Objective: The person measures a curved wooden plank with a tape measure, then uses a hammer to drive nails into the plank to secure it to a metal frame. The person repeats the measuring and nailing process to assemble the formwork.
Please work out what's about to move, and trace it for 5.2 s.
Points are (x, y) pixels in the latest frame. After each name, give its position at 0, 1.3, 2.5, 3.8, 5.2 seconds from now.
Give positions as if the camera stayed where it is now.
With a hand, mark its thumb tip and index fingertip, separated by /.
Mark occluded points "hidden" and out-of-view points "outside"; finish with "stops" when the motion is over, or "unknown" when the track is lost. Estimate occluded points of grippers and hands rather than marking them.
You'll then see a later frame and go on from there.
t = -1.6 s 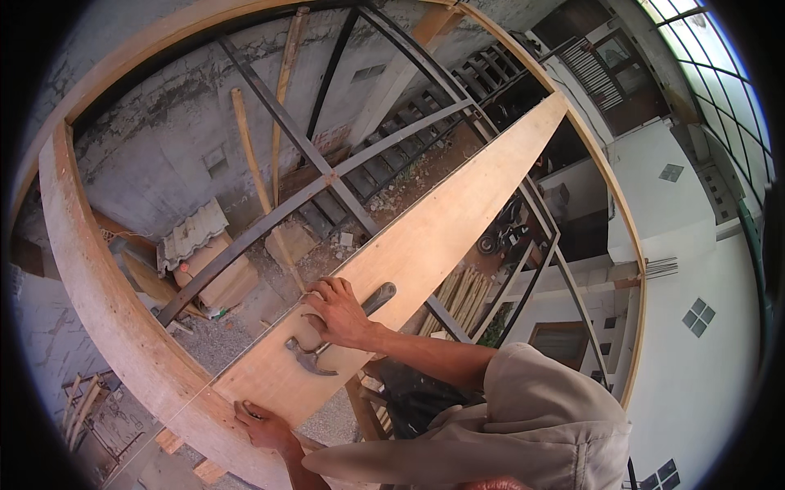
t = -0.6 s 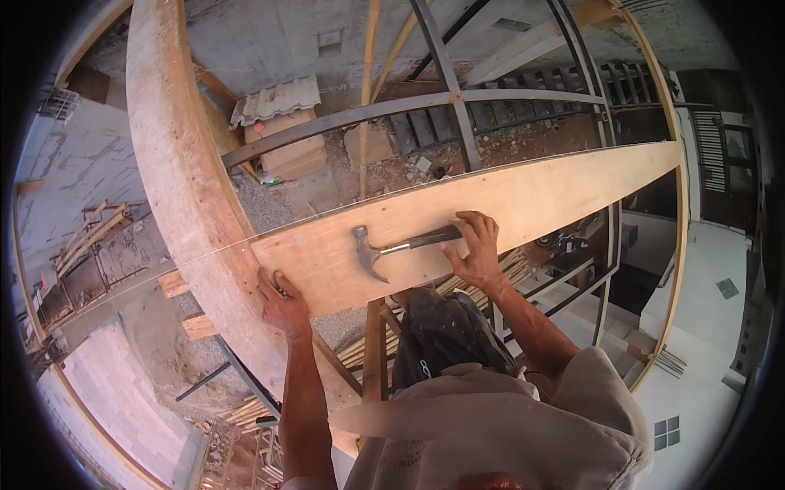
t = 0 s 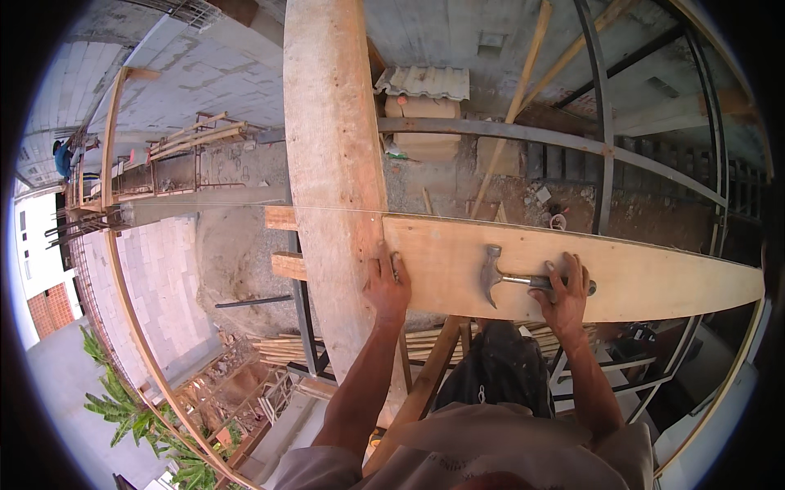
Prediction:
left hand: (396, 256)/(382, 243) (400, 261)/(386, 245) (414, 250)/(396, 234) (384, 239)/(370, 228) (345, 451)/(342, 447)
right hand: (533, 293)/(550, 266) (536, 297)/(552, 267) (542, 285)/(557, 252) (519, 275)/(537, 237) (539, 247)/(555, 191)

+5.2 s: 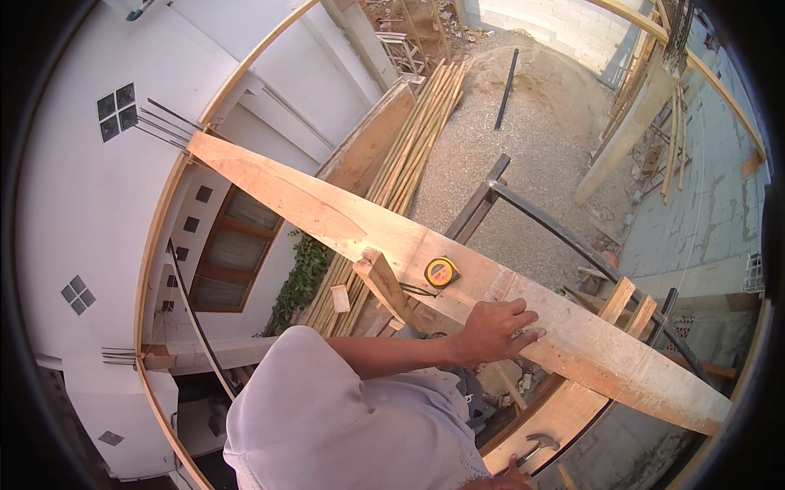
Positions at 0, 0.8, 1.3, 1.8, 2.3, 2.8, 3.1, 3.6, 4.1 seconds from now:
left hand: (537, 334)/(533, 321) (536, 330)/(530, 325) (532, 339)/(530, 330) (524, 346)/(526, 338) (532, 350)/(532, 336) (620, 240)/(622, 227) (589, 241)/(583, 232) (500, 305)/(514, 269) (499, 307)/(511, 271)

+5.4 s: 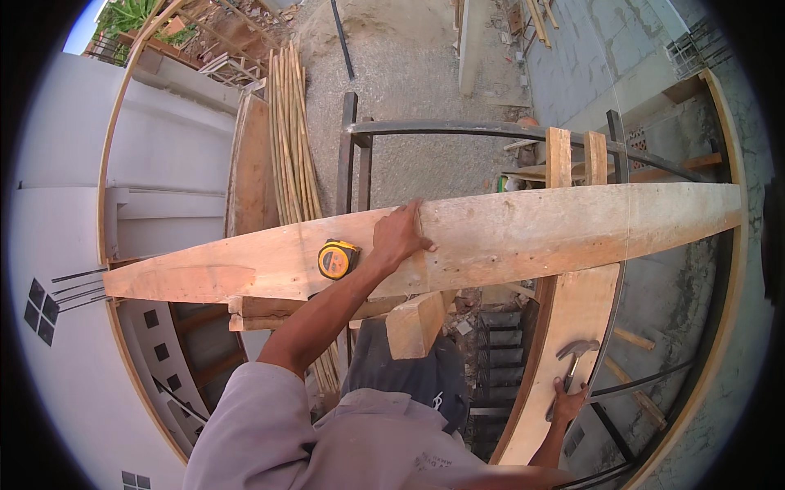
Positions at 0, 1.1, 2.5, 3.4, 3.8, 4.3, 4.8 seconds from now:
left hand: (431, 249)/(417, 203) (433, 235)/(422, 209) (438, 242)/(432, 212) (448, 228)/(436, 207) stops
right hand: (554, 382)/(586, 384) (566, 372)/(591, 368) outside (474, 165)/(484, 155) (488, 194)/(496, 197) stops

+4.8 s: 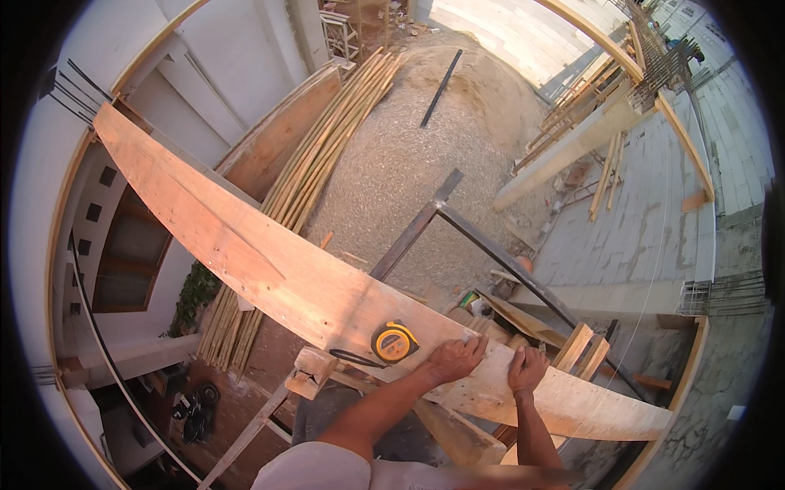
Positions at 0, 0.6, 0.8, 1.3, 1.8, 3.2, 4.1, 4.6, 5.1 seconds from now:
yellow and black tape measure: (394, 343) (394, 343) (394, 343) (394, 343) (394, 334) (516, 471) (492, 470) (480, 469) (485, 474)
left hand: (478, 355)/(482, 337) (464, 342)/(470, 323) (464, 341)/(471, 320) (465, 345)/(469, 325) (395, 350)/(366, 314) (531, 450)/(530, 439) (630, 279)/(611, 284) (532, 416)/(514, 411) (622, 255)/(611, 254)
right hand: (520, 350)/(521, 352) (513, 372)/(527, 366) (528, 456)/(536, 457) (504, 465)/(498, 425) (435, 451)/(484, 424) (529, 443)/(509, 424) outside (497, 439)/(473, 439) outside

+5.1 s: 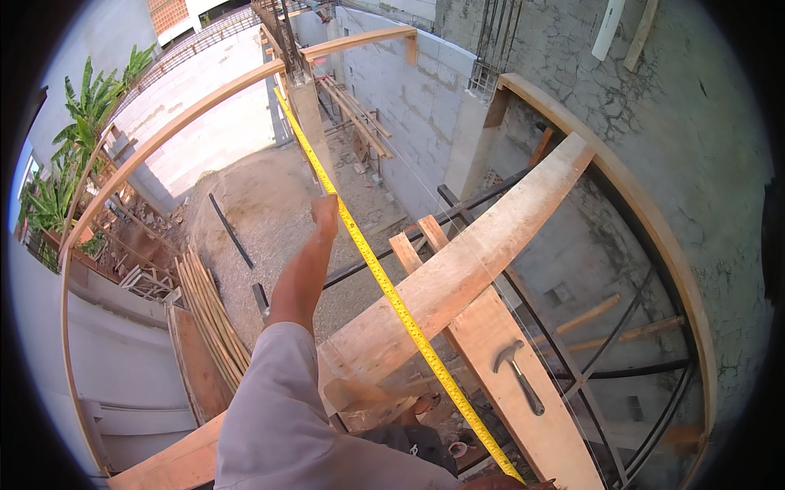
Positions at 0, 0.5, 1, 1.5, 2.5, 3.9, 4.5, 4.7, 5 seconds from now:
yellow and black tape measure: (448, 385) (462, 381) (507, 454) (531, 438) (500, 405) (487, 373) (485, 364) stops
left hand: (336, 194)/(336, 201) (401, 263)/(404, 272) (366, 214)/(372, 221) (390, 204)/(393, 207) (410, 209)/(412, 209) (405, 194)/(397, 185) (403, 189)/(393, 180) stops
right hand: (517, 479)/(516, 486) (453, 357)/(449, 372) (495, 440)/(496, 445) (525, 426)/(521, 436) (498, 387)/(494, 397) (487, 349)/(484, 362) (484, 341)/(484, 355) stops

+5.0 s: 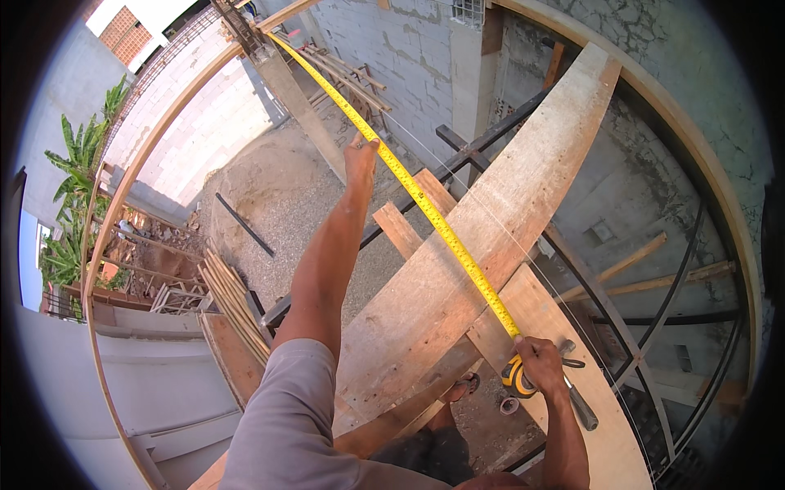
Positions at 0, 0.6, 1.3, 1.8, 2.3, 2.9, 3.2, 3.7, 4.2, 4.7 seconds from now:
yellow and black tape measure: (520, 376) (519, 377) (519, 376) (519, 376) (520, 376) (520, 375) (530, 369) (550, 353) (554, 349) (556, 345)
left hand: (378, 141)/(364, 131) (378, 142)/(363, 133) (377, 144)/(362, 135) (378, 144)/(363, 135) (379, 144)/(365, 135) (380, 142)/(364, 134) (385, 141)/(369, 134) (399, 138)/(382, 130) (405, 140)/(390, 133) (408, 140)/(395, 132)
right hand: (519, 340)/(518, 353) (519, 339)/(519, 354) (518, 340)/(518, 355) (518, 340)/(518, 356) (519, 342)/(519, 356) (520, 340)/(520, 354) (528, 334)/(528, 349) (548, 317)/(546, 334) (550, 313)/(551, 328) (555, 309)/(556, 325)

